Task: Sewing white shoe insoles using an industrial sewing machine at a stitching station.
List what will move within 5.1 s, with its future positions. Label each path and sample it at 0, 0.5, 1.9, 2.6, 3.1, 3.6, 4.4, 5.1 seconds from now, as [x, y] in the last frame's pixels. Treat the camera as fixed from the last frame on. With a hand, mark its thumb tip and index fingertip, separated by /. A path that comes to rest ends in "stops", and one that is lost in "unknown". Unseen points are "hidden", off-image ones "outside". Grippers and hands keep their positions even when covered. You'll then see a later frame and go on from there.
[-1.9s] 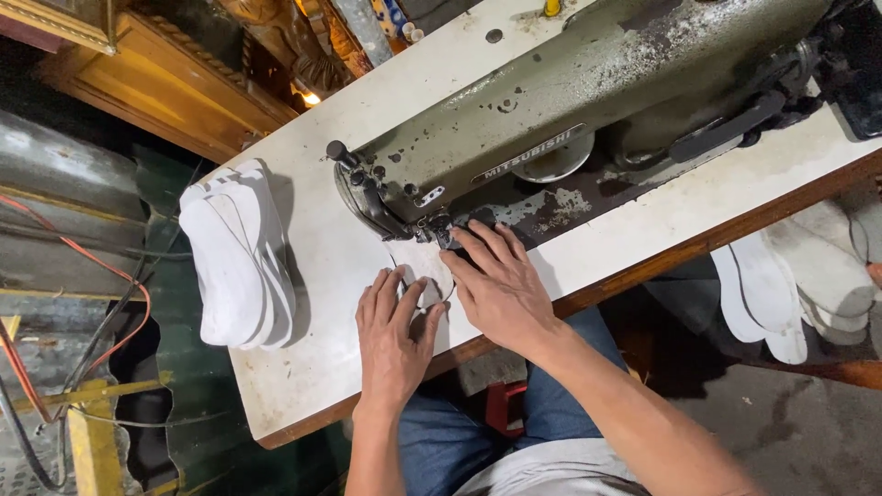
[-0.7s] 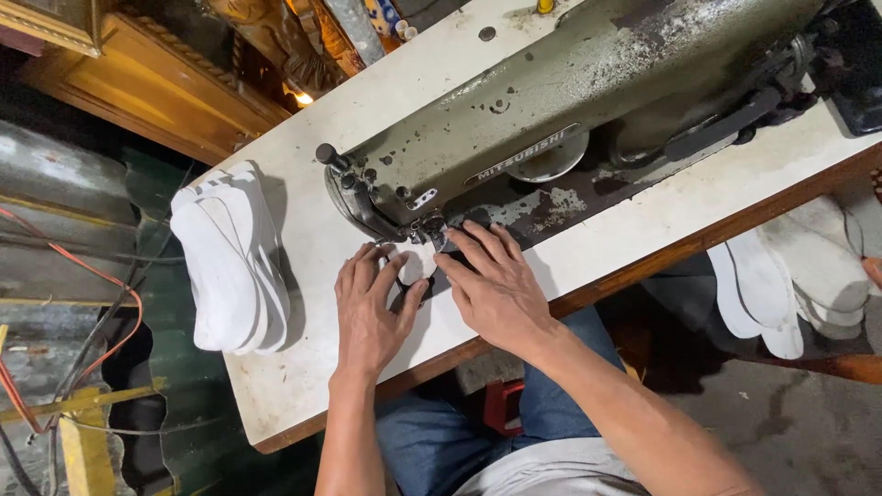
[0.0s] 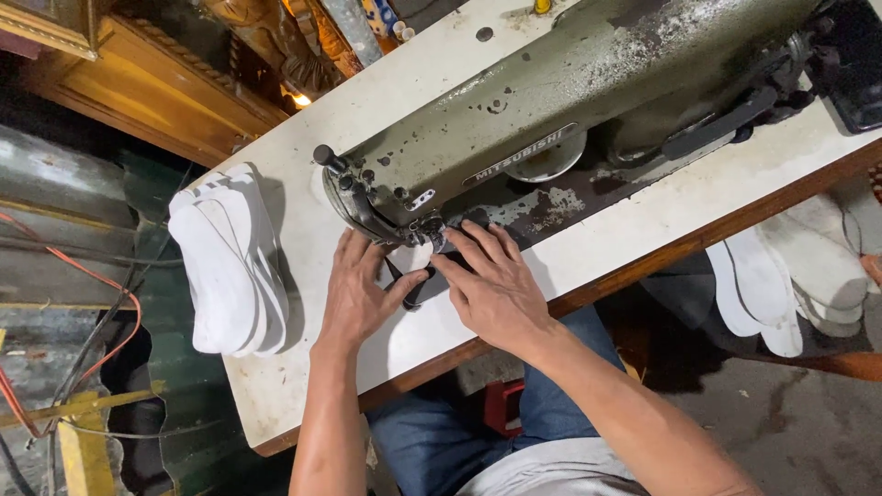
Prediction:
off-white shoe insole: [405, 255] [399, 255] [383, 291] [433, 307] [441, 294] [430, 290] [424, 280] [418, 270]
left hand: [426, 276]/[400, 249] [429, 269]/[395, 250] [428, 317]/[405, 288] [500, 400]/[480, 360] [501, 373]/[498, 344] [487, 368]/[465, 336] [469, 358]/[450, 323] [449, 344]/[433, 307]
right hand: [453, 281]/[436, 263] [456, 281]/[433, 260] [455, 282]/[432, 256] [472, 275]/[454, 257] [536, 335]/[537, 303] [560, 321]/[564, 286] [572, 316]/[575, 277] [573, 317]/[576, 277]

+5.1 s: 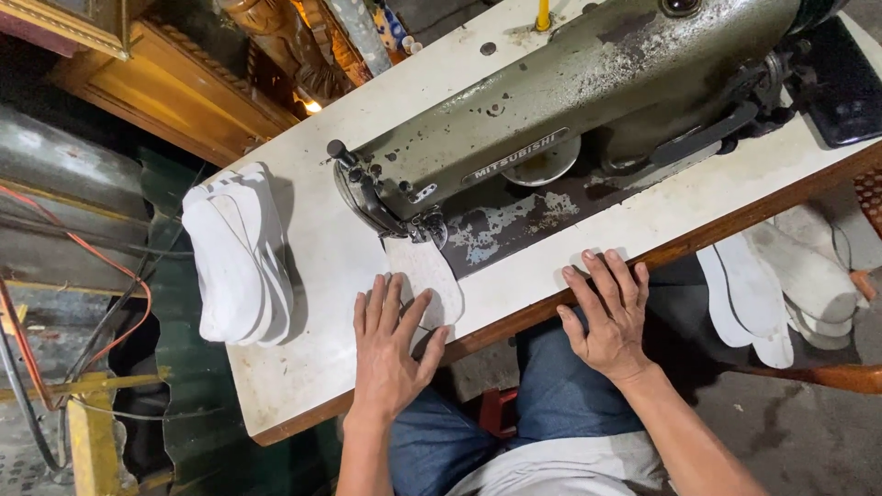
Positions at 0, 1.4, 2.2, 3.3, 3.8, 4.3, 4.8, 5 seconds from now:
off-white shoe insole: [416, 259] [411, 255] [412, 253] [409, 249] [405, 248] [386, 244] [365, 241] [360, 255]
left hand: [444, 330]/[429, 294] [425, 304]/[411, 266] [418, 289]/[404, 253] [416, 273]/[397, 242] [419, 266]/[394, 242] [408, 269]/[390, 250] [403, 275]/[395, 256] [403, 285]/[397, 263]

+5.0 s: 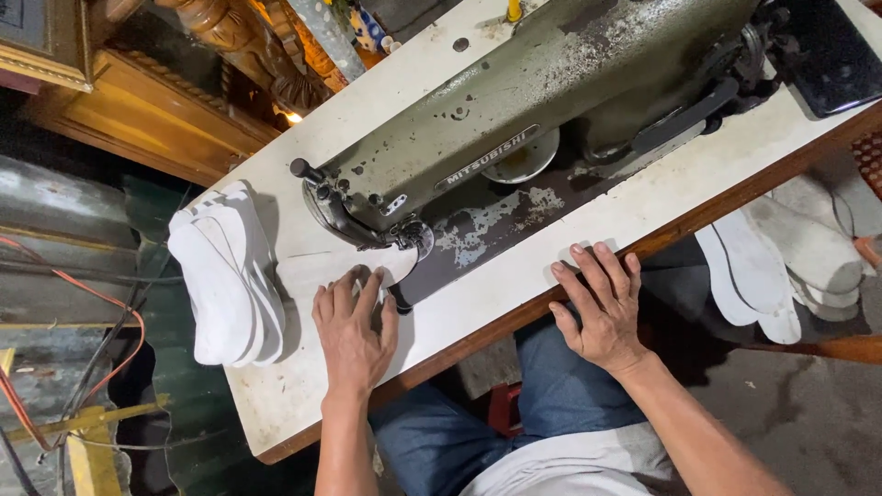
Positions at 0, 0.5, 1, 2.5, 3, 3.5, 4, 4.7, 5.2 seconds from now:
off-white shoe insole: [345, 270] [357, 296] [378, 299] [413, 290] [408, 280] [403, 274] [400, 269] [390, 264] [383, 257]
white shoe insole: [748, 262] [748, 262] [748, 262] [753, 277] [746, 261] [753, 257] [774, 263] [695, 332] [465, 340]
left hand: [391, 296]/[383, 274] [399, 313]/[394, 289] [395, 348]/[363, 321] [437, 380]/[429, 358] [433, 365]/[423, 347] [428, 357]/[419, 341] [422, 345]/[414, 328] [415, 336]/[407, 312] [410, 329]/[405, 303]
right hand: [549, 302]/[552, 266] [553, 304]/[555, 265] [552, 304]/[553, 267] [734, 322]/[766, 302] [735, 307]/[757, 288] [753, 295]/[765, 286] [801, 274]/[807, 276] [779, 383]/[771, 356] [495, 418]/[461, 386]

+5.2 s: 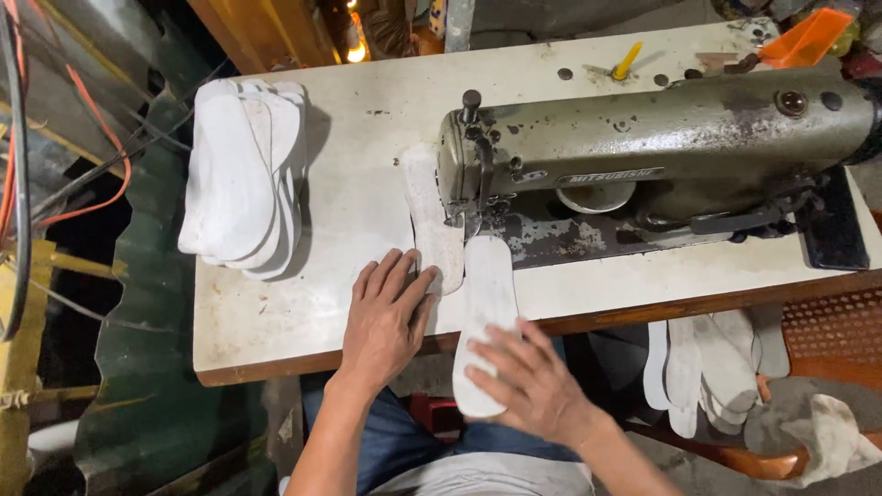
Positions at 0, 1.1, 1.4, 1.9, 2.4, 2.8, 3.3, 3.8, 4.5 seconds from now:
off-white shoe insole: [433, 218] [437, 207] [438, 207] [440, 203] [436, 203] [440, 202] [439, 195] [433, 169] [434, 117]
white shoe insole: [487, 325] [484, 378] [474, 375] [481, 351] [482, 352] [480, 342] [480, 338] [479, 329] [470, 314]
left hand: [429, 296]/[433, 270] [433, 281]/[441, 254] [432, 278]/[444, 255] [425, 285]/[451, 260] [430, 291]/[456, 269] [455, 289]/[456, 259] [459, 285]/[448, 247] [454, 274]/[446, 238] [452, 270]/[446, 235]
right hand: [471, 410]/[470, 366] [499, 341]/[479, 335] [483, 340]/[470, 321] [498, 317]/[474, 304] [494, 311]/[475, 299] [498, 304]/[473, 291] [501, 301]/[474, 285] [495, 292]/[467, 272] [494, 282]/[463, 255]

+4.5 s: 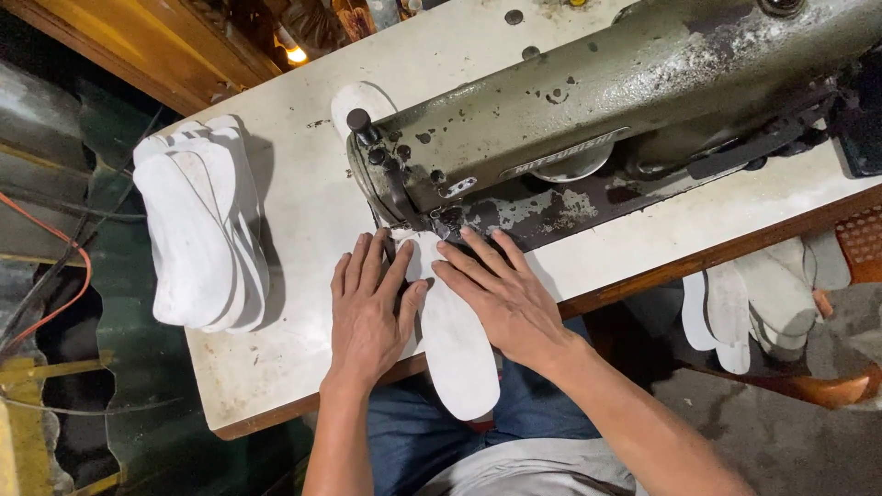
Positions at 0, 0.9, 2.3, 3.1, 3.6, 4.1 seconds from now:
off-white shoe insole: [358, 124] [364, 114] [183, 236] stops
white shoe insole: [452, 327] [424, 312] [419, 291] [428, 281] [426, 270] [422, 261]
left hand: [423, 284]/[411, 245] [391, 247]/[391, 216] [268, 307]/[246, 284] [455, 363]/[437, 324] [450, 354]/[430, 313] [437, 343]/[423, 303]
right hand: [470, 287]/[430, 266] [454, 299]/[432, 272] [461, 303]/[441, 281] [469, 294]/[447, 276] stops

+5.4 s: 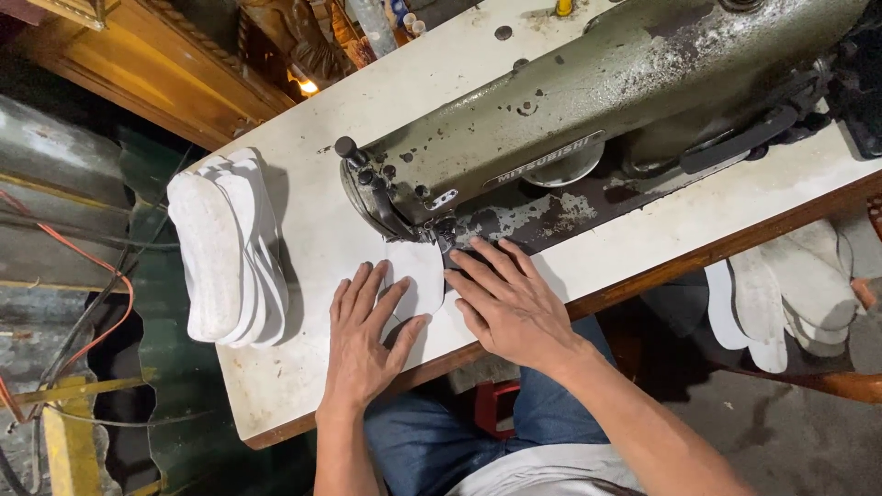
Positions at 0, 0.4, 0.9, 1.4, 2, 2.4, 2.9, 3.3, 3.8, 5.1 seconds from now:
white shoe insole: [415, 256] [413, 254] [410, 254] [412, 254] [410, 252] [385, 232] [372, 227] [368, 229] [368, 233] [350, 262]
left hand: [422, 321]/[409, 282] [428, 312]/[408, 276] [393, 260]/[386, 232] [398, 255]/[388, 222] [398, 249]/[382, 218] [396, 249]/[378, 219] [396, 254]/[373, 223] [394, 263]/[371, 235] [395, 273]/[370, 245] [398, 296]/[369, 271]

